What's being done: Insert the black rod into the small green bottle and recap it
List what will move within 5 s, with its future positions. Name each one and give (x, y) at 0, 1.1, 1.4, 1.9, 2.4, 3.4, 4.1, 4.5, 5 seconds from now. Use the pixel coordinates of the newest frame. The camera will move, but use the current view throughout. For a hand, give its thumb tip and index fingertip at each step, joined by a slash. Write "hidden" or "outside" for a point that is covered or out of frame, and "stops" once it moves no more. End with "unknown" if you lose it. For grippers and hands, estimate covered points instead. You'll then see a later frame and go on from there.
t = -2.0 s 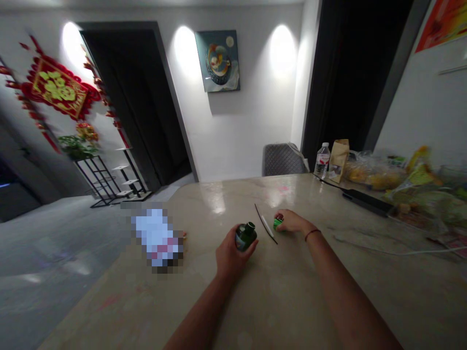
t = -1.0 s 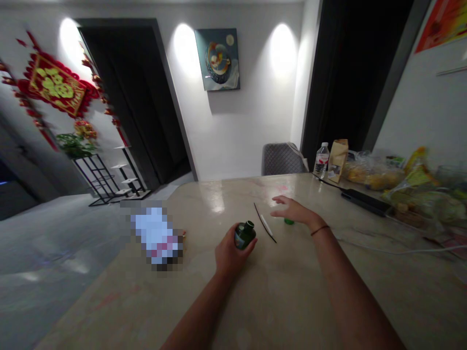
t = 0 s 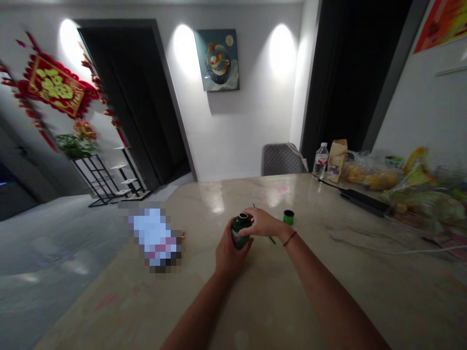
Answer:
short white stick: hidden hidden hidden hidden (264, 226) (247, 201) (250, 202) (248, 201) (244, 204)
left hand: (249, 239)/(234, 219) (247, 242)/(238, 222) (241, 236)/(235, 227) (239, 235)/(236, 226) stops
right hand: (241, 235)/(241, 225) (254, 238)/(247, 222) (250, 231)/(249, 222) (250, 224)/(246, 217) (265, 220)/(266, 220) (254, 202)/(256, 203) (256, 193)/(256, 197) (251, 197)/(251, 197) (248, 197)/(246, 198)

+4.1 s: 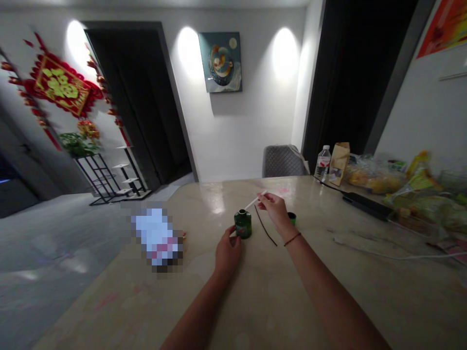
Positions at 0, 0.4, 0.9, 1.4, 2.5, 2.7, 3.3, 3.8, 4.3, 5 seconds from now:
thin black rod: (263, 227) (263, 227) (263, 227) (263, 227) (263, 227) (263, 227) (269, 229) (267, 234) (258, 217) (266, 188)
short white stick: (252, 203) (251, 202) (247, 205) (243, 208) hidden hidden hidden hidden hidden hidden
right hand: (259, 194)/(258, 199) (253, 199)/(253, 198) (251, 199)/(248, 200) (245, 202)/(243, 202) (249, 203)/(248, 206) (255, 208)/(255, 210) (266, 224)/(263, 222) (263, 236)/(261, 227) (260, 219)/(258, 221) (263, 191)/(264, 190)

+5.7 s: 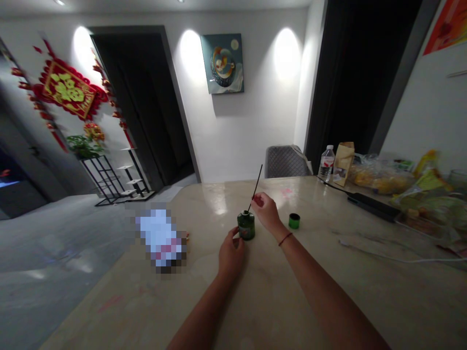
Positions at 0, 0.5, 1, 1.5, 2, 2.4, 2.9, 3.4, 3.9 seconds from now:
thin black rod: (255, 190) (250, 197) (249, 205) stops
right hand: (252, 202)/(252, 200) (249, 205)/(249, 206) (248, 208)/(249, 209) (251, 214)/(253, 206) (245, 234)/(245, 217) (248, 234)/(247, 218) (245, 239)/(247, 221) (247, 240)/(247, 223) (250, 241)/(247, 224)

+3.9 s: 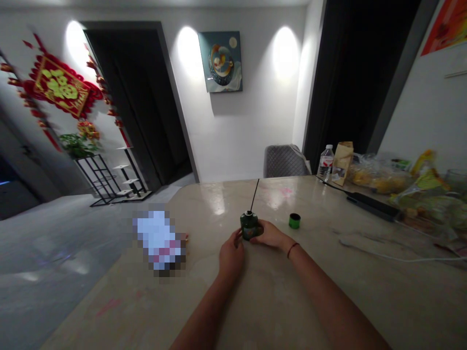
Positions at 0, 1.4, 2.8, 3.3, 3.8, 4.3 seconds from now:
small green glass bottle: (250, 227) (249, 219) (249, 203) stops
thin black rod: (252, 204) (251, 199) (251, 186) stops
left hand: (239, 245)/(242, 228) (243, 248)/(243, 233) (245, 249)/(248, 239) (245, 248)/(248, 238) (245, 245)/(248, 245) (241, 246)/(242, 222)
right hand: (251, 241)/(248, 225) (250, 232)/(251, 221) (249, 216)/(253, 207) (254, 222)/(256, 211) (265, 231)/(261, 218) (272, 232)/(255, 219)

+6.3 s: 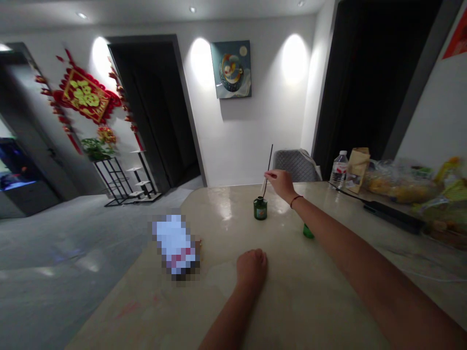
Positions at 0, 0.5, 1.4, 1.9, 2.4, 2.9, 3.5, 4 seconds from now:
small green glass bottle: (260, 209) (260, 209) (260, 209) (260, 209) (260, 209) (260, 221) (260, 240) (260, 242)
green bottle cap: (308, 231) (308, 231) (286, 207) (276, 196) (260, 196) (260, 206) (261, 222) (259, 224)
thin black rod: (269, 169) (291, 217) (286, 235) stops
short white stick: (263, 189) (287, 229) (290, 246) stops
left hand: (264, 254)/(262, 263) (264, 253)/(262, 263) (264, 254)/(261, 263) (264, 254)/(262, 263) (264, 254)/(262, 263) (260, 250)/(255, 247) (266, 248)/(253, 231) (266, 249)/(251, 231)
right hand: (266, 175)/(265, 175) (282, 212)/(283, 215) (298, 222)/(303, 221) (274, 200)/(276, 194) (256, 208)/(261, 191) (258, 221)/(259, 208) (268, 221)/(260, 214) (286, 209)/(279, 215)

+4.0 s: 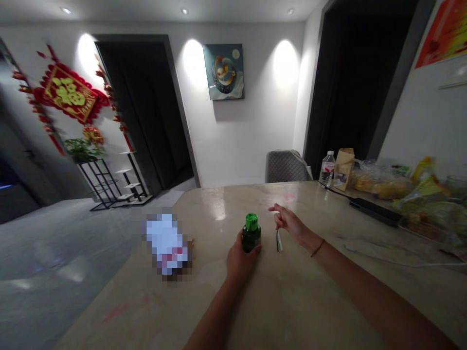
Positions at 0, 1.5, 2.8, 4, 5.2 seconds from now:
small green glass bottle: (252, 239) (258, 234) (262, 221) stops
green bottle cap: (251, 222) (258, 217) (262, 207) stops
thin black rod: (277, 233) (277, 233) (276, 226) (277, 222) (277, 222)
short white stick: (279, 241) (279, 241) (282, 235) (285, 230) (285, 230)
left hand: (257, 246)/(243, 229) (250, 247)/(246, 234) (249, 248)/(246, 237) (251, 250)/(249, 259) (242, 228)/(249, 256)
right hand: (275, 206)/(269, 212) (260, 232)/(262, 214) (275, 226)/(277, 225) (281, 235)/(288, 243) (286, 222)/(293, 248)

